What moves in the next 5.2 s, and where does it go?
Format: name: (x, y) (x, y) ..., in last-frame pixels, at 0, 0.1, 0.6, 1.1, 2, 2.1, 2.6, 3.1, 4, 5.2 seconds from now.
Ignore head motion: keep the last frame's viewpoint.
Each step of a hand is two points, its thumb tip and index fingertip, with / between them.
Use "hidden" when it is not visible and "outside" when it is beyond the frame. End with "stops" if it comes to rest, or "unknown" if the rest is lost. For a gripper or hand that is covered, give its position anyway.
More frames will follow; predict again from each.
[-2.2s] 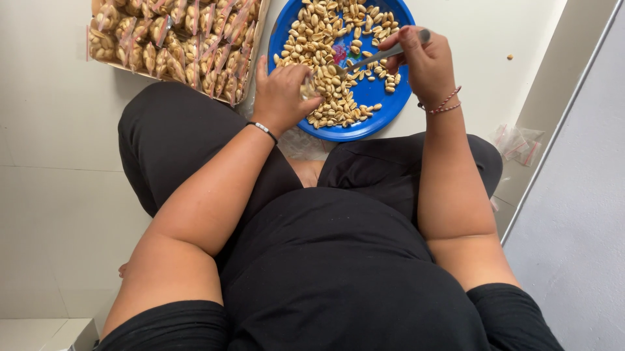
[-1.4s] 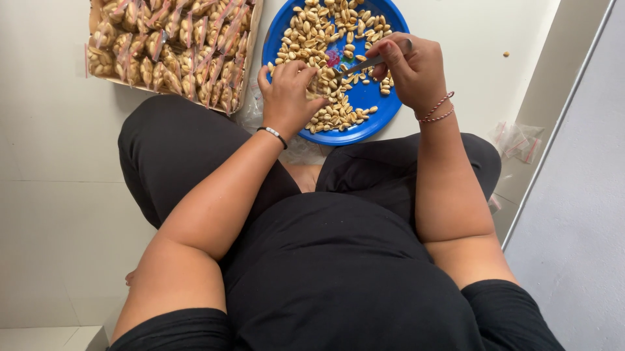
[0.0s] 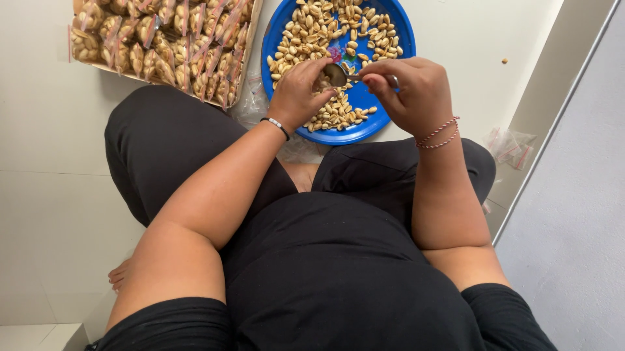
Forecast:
metal spoon: (359, 77) (367, 75) (416, 61) (375, 68) (368, 66) (364, 71) (359, 76) (378, 66) (383, 77) (383, 77)
small clear zip bag: (325, 80) (325, 79) (319, 70) (318, 72) (321, 76) (322, 76) (321, 79) (323, 77) (317, 70) (337, 78)
left hand: (331, 91)/(331, 59) (329, 89)/(329, 60) (324, 80)/(322, 52) (320, 81)/(320, 59) (321, 89)/(324, 62) (322, 89)/(324, 61) (327, 87)/(327, 61) (322, 88)/(325, 60) (315, 78)/(321, 53) (337, 94)/(339, 86)
right hand: (359, 78)/(366, 77) (373, 69)/(376, 70) (451, 29)/(434, 46) (415, 34)/(391, 54) (393, 51)/(381, 57) (379, 61)/(377, 63) (365, 75)/(369, 74) (402, 55)/(391, 60) (410, 49)/(426, 28) (347, 87)/(349, 83)

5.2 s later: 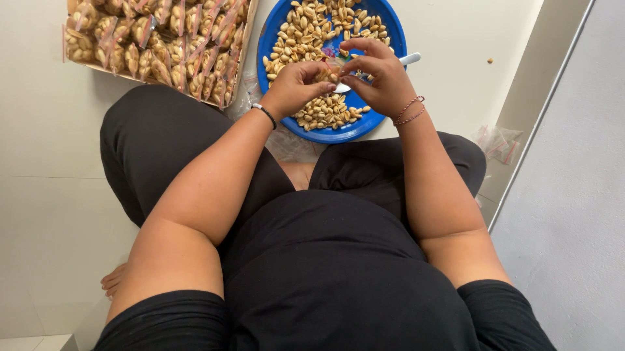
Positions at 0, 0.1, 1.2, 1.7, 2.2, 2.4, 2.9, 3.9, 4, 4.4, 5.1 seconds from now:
small clear zip bag: (331, 72) (331, 72) (325, 75) (321, 79) (318, 72) (318, 71) (322, 69) (322, 70) (322, 69) (329, 67) (324, 56)
left hand: (332, 88)/(333, 81) (330, 86)/(334, 80) (329, 86)/(333, 82) (328, 87)/(333, 82) (325, 76)/(328, 73) (323, 73)/(328, 71) (326, 75)/(328, 66) (324, 72)/(323, 70) (323, 71)/(324, 69) (328, 86)/(332, 68) (320, 69)/(315, 48)
right hand: (341, 80)/(343, 77) (339, 82)/(342, 76) (348, 76)/(334, 75) (342, 77)/(346, 72) (397, 309)/(410, 342) (431, 282)/(447, 271) (338, 77)/(342, 73) (327, 72)/(336, 73) (331, 71)/(338, 73) (344, 62)/(347, 63) (350, 68)/(342, 55)

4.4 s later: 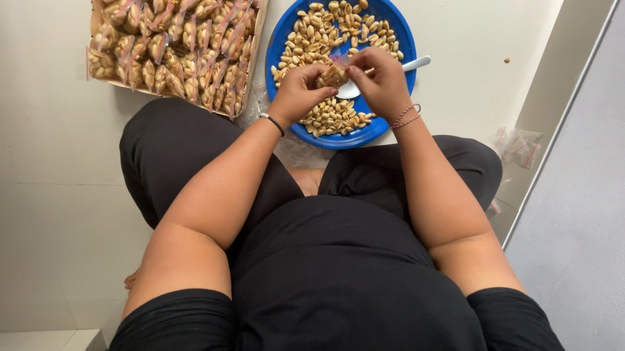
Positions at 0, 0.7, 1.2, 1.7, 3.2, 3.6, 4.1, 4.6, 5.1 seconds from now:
small clear zip bag: hidden hidden hidden hidden hidden hidden hidden (326, 99) (309, 69)
left hand: (334, 94)/(337, 76) (326, 78)/(321, 58) (327, 78)/(325, 71) (320, 81)/(318, 72) unknown
right hand: (349, 70)/(351, 71) (355, 76)/(346, 64) (341, 85)/(343, 77) (340, 78)/(340, 58) (330, 92)/(330, 85) (303, 147)/(302, 142) (302, 139)/(303, 139) (339, 88)/(343, 79) (324, 91)/(316, 90)

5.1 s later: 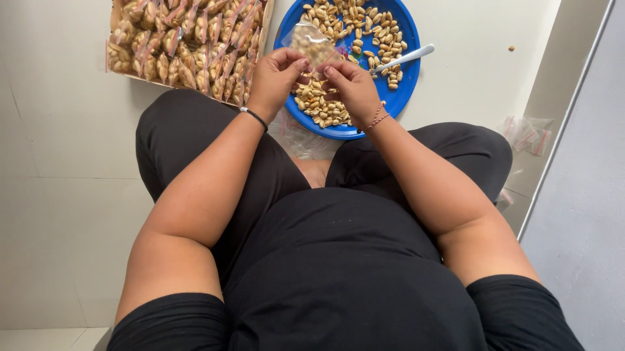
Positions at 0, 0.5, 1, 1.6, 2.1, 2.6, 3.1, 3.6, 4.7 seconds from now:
metal spoon: (390, 64) (390, 64) (390, 64) (390, 64) (390, 64) (390, 64) (390, 64) (384, 63) (363, 51)
small clear zip bag: (312, 49) (327, 59) (324, 69) (323, 71) (316, 75) (317, 79) (306, 68) (291, 56) (294, 56)
left hand: (305, 63)/(306, 63) (322, 75)/(319, 77) (313, 83)/(313, 88) (313, 84)/(314, 89) (307, 80)/(305, 88) (327, 91)/(325, 59) (314, 82)/(313, 44) (303, 71)/(291, 34) (305, 71)/(295, 36)
right hand: (328, 71)/(320, 71) (329, 76)/(340, 82) (334, 75)/(338, 80) (329, 83)/(334, 85) (327, 78)/(322, 80) (335, 78)/(322, 76) (390, 45)/(387, 34) (424, 27)/(429, 25) (387, 31)/(376, 37)

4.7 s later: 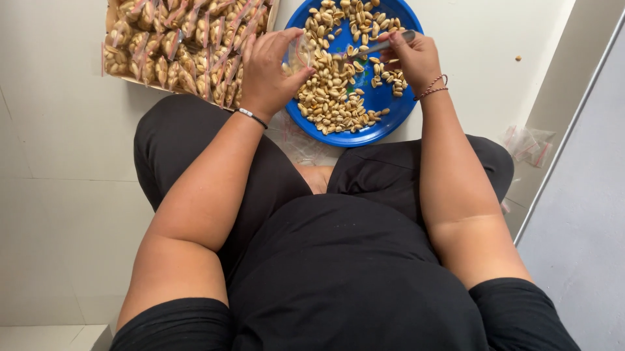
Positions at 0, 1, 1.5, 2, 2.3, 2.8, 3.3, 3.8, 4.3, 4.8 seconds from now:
metal spoon: (367, 51) (410, 31) (398, 39) (374, 57) (375, 59) (369, 66) (375, 63) (374, 65) (373, 69) (420, 42)
small clear zip bag: (299, 55) (316, 62) (323, 65) (329, 70) (329, 70) (332, 71) (332, 71) (330, 77) (331, 78) (324, 64)
left hand: (309, 70)/(300, 35) (328, 72)/(316, 42) (334, 79)/(324, 47) (340, 82)/(330, 52) (336, 80)/(330, 49) (341, 78)/(332, 48) (342, 81)/(332, 52) (341, 83)/(333, 54) (340, 82)/(333, 55) (333, 72)/(325, 43)
right hand: (392, 32)/(381, 38) (450, 5)/(430, 13) (432, 15)/(420, 18) (389, 33)/(388, 34) (388, 37)/(396, 39) (386, 48)/(390, 49) (382, 55)/(388, 54) (378, 59)/(383, 56) (373, 61)/(378, 59) (447, 18)/(442, 24)

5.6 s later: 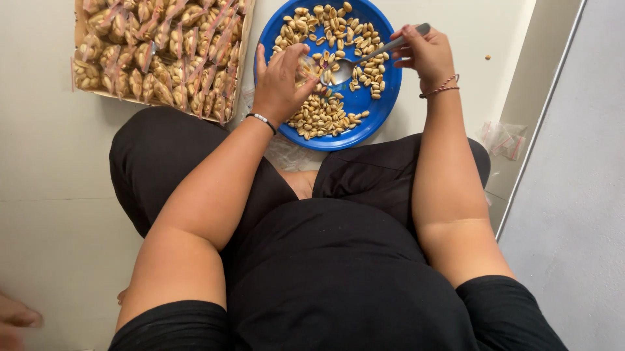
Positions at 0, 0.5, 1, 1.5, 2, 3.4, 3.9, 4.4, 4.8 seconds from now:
metal spoon: (373, 54) (363, 50) (348, 65) (381, 57) (372, 69) (372, 63) stops
small clear zip bag: (308, 70) (312, 71) (310, 76) (310, 81) (329, 69) (332, 74) (323, 77) stops
left hand: (313, 78)/(306, 50) (318, 81)/(308, 54) (314, 83)/(309, 54) (304, 77)/(315, 70) (325, 97)/(326, 57) (328, 73)/(330, 65) (323, 73)/(321, 66) (325, 74)/(325, 70) (328, 78)/(326, 76)
right hand: (405, 27)/(394, 38) (385, 36)/(383, 36) (365, 54)/(366, 53) (411, 41)/(411, 43) (397, 62)/(407, 54) (343, 73)/(347, 58) (336, 76)/(338, 75) (333, 74)/(335, 73) (330, 77)/(332, 77)

